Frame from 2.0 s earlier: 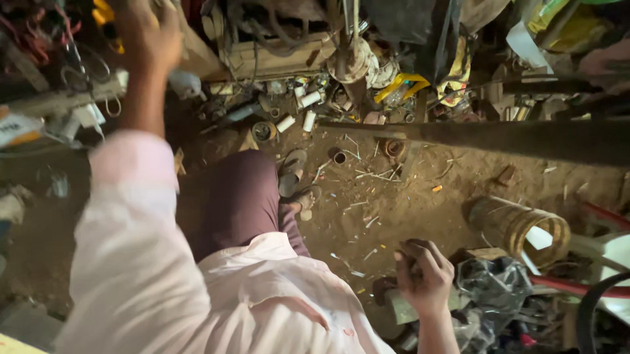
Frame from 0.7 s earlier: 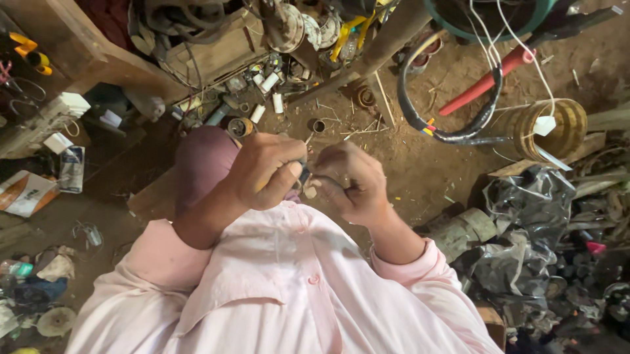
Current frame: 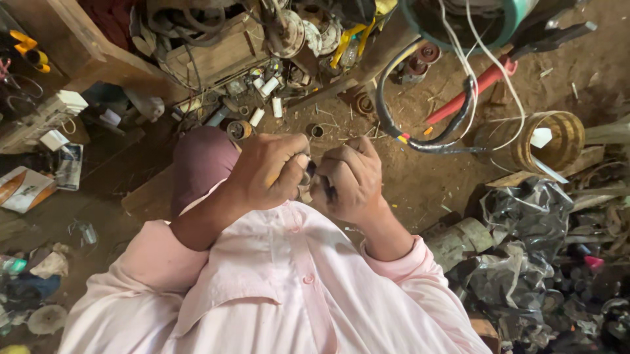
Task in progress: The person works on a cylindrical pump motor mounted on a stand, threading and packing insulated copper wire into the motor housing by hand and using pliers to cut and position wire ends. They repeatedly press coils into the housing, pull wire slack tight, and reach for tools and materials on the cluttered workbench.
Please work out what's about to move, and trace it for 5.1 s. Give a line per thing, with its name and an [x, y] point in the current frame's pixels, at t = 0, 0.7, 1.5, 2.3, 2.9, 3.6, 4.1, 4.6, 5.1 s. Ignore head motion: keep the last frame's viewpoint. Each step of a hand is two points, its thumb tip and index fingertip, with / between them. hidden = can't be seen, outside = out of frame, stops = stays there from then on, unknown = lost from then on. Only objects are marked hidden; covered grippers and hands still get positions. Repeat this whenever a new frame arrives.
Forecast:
roll of black electrical tape: [310, 172] [333, 142] [316, 183] [325, 196] [291, 160] [336, 168] [421, 142] [432, 134] [418, 163]
black cable with white lead wires: [408, 141] [408, 141] [408, 141] [408, 141] [408, 141] [408, 141] [455, 141] [460, 142] [458, 154]
left hand: [304, 158]/[295, 162] [322, 149]/[315, 142] [315, 169]/[310, 164] [312, 193]/[318, 183] [288, 144]/[284, 139] [319, 128]/[342, 104] [407, 133]/[410, 119] [420, 130]/[436, 113] [425, 135]/[439, 127]
right hand: [318, 174]/[323, 169] [322, 159]/[331, 142] [310, 195]/[321, 187] [321, 210]/[333, 204] [288, 179]/[295, 170] [335, 191]/[337, 185] [408, 155]/[405, 143] [413, 138]/[421, 126] [404, 187]/[409, 162]

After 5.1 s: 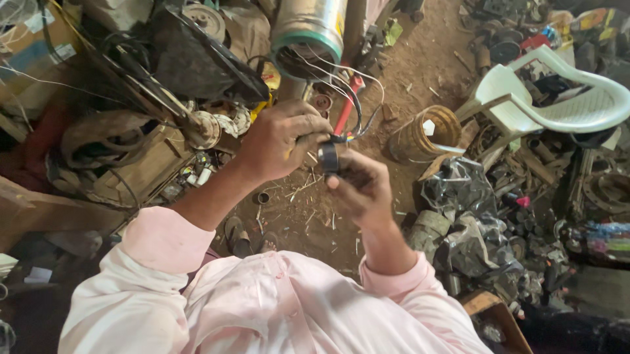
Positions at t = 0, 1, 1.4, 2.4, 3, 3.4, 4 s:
roll of black electrical tape: [329, 158] [311, 102] [313, 99] [308, 97] [326, 145] [312, 97] [312, 148]
black cable with white lead wires: [345, 137] [330, 130] [333, 110] [315, 127] [332, 126] [320, 116] [325, 122]
left hand: [323, 138]/[328, 129] [308, 117]/[304, 106] [311, 115]/[303, 106] [311, 102]/[292, 113] [301, 135]/[311, 117] [307, 93]/[306, 99] [302, 123]/[300, 110]
right hand: [328, 178]/[324, 161] [308, 137]/[317, 116] [318, 110]/[315, 97] [294, 151]/[303, 139] [333, 151]/[328, 155] [297, 155]/[310, 123] [318, 151]/[313, 151]

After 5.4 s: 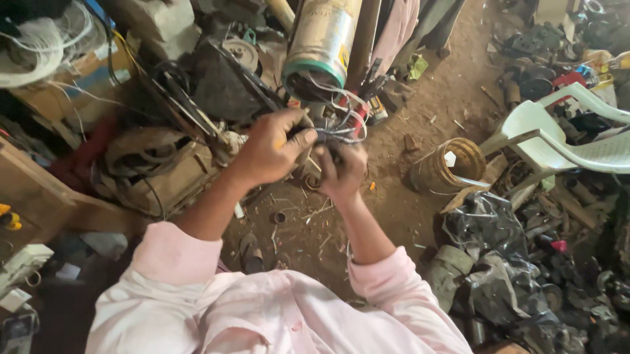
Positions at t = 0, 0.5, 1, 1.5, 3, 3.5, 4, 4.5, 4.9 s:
roll of black electrical tape: [329, 150] [308, 117] [316, 149] [319, 152] [263, 191] [44, 233] [31, 202] hidden hidden
wooden stool: hidden hidden hidden hidden [119, 339] [119, 339] [119, 339] [119, 339] [149, 324]
left hand: [314, 133]/[307, 137] [312, 137]/[308, 130] [322, 143]/[312, 121] [323, 135]/[309, 128] [261, 190]/[266, 169] [75, 194]/[7, 196] [69, 212]/[28, 215] [159, 315]/[139, 315] [168, 308]/[148, 306]
right hand: [319, 149]/[323, 144] [335, 164]/[331, 152] [318, 148]/[316, 147] [314, 162]/[324, 159] [268, 206]/[267, 176] [284, 223]/[278, 197] [310, 233]/[310, 221] [341, 253]/[343, 247] [394, 253]/[387, 250]

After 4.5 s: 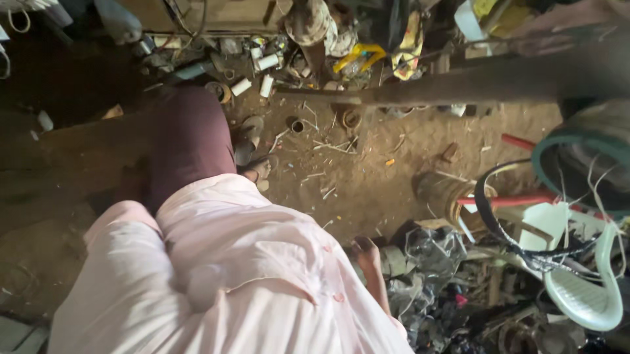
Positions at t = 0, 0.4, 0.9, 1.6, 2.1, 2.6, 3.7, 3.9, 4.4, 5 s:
black cable with white lead wires: [512, 246] [512, 246] [512, 246] [512, 246] [512, 246] [512, 246] [512, 246] [512, 246] [525, 238] [500, 228]
wooden stool: [103, 162] [134, 162] [121, 161] [129, 166] [117, 193] [5, 233] hidden hidden hidden hidden
left hand: [146, 159]/[126, 142] [159, 157]/[139, 139] [156, 159]/[131, 131] [68, 118]/[59, 144] [82, 161]/[76, 169] [74, 187]/[38, 199] unknown
right hand: [343, 229]/[348, 224] [379, 257]/[375, 249] [369, 215]/[370, 202] [384, 211]/[385, 208] [350, 169]/[351, 163] [355, 205]/[353, 197] unknown

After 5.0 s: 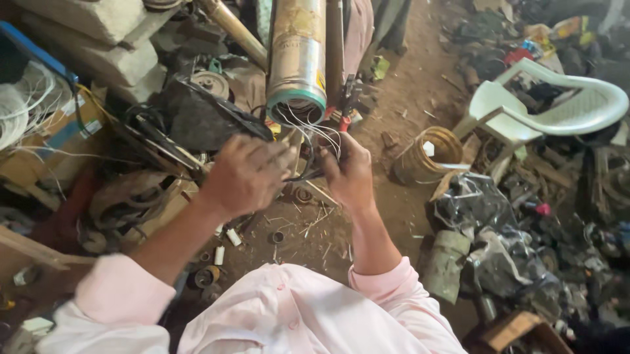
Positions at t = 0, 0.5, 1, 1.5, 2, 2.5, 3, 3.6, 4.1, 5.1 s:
black cable with white lead wires: [313, 169] [299, 176] [312, 178] [295, 170] [297, 175] [281, 169] [287, 177] [299, 173] [306, 176] [305, 172]
left hand: [285, 173]/[290, 150] [266, 136]/[272, 130] [281, 136]/[285, 134] [271, 141]/[279, 132] [280, 154]/[307, 137] [276, 150]/[295, 142] [276, 149]/[289, 141] [273, 152]/[315, 146] [283, 162]/[287, 155] [271, 150]/[288, 139]
right hand: [325, 152]/[320, 140] [319, 159]/[317, 146] [347, 169]/[356, 156] [301, 167]/[320, 136] [299, 176]/[308, 151] [304, 138]/[308, 133] [308, 181]/[310, 159] [312, 162]/[308, 159] [300, 172]/[307, 166] [304, 171]/[308, 169]

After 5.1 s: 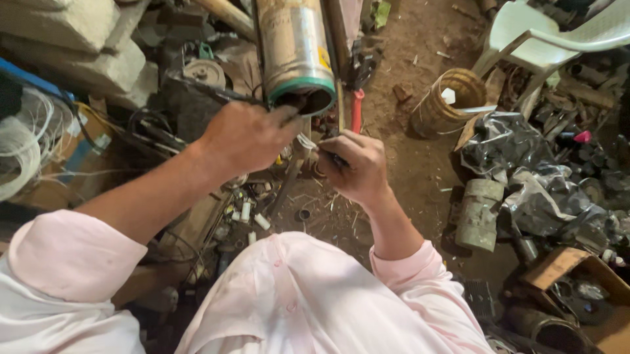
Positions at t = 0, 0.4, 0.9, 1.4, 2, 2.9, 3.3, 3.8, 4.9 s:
black cable with white lead wires: [320, 149] [319, 150] [322, 146] [323, 149] [324, 144] [321, 128] [313, 128] [313, 117] [328, 125]
left hand: [281, 134]/[296, 119] [279, 140]/[293, 119] [288, 141]/[298, 119] [283, 144]/[303, 121] [300, 140]/[310, 128] [276, 124]/[290, 114] [257, 136]/[267, 121] [269, 129]/[264, 128] [291, 128]/[291, 121]
right hand: [320, 149]/[323, 148] [318, 150]/[324, 148] [323, 147]/[328, 145] [324, 149]/[328, 146] [324, 145]/[332, 144] [332, 130]/[326, 121] [327, 128]/[321, 122] [324, 122]/[326, 115] [325, 111]/[332, 110]

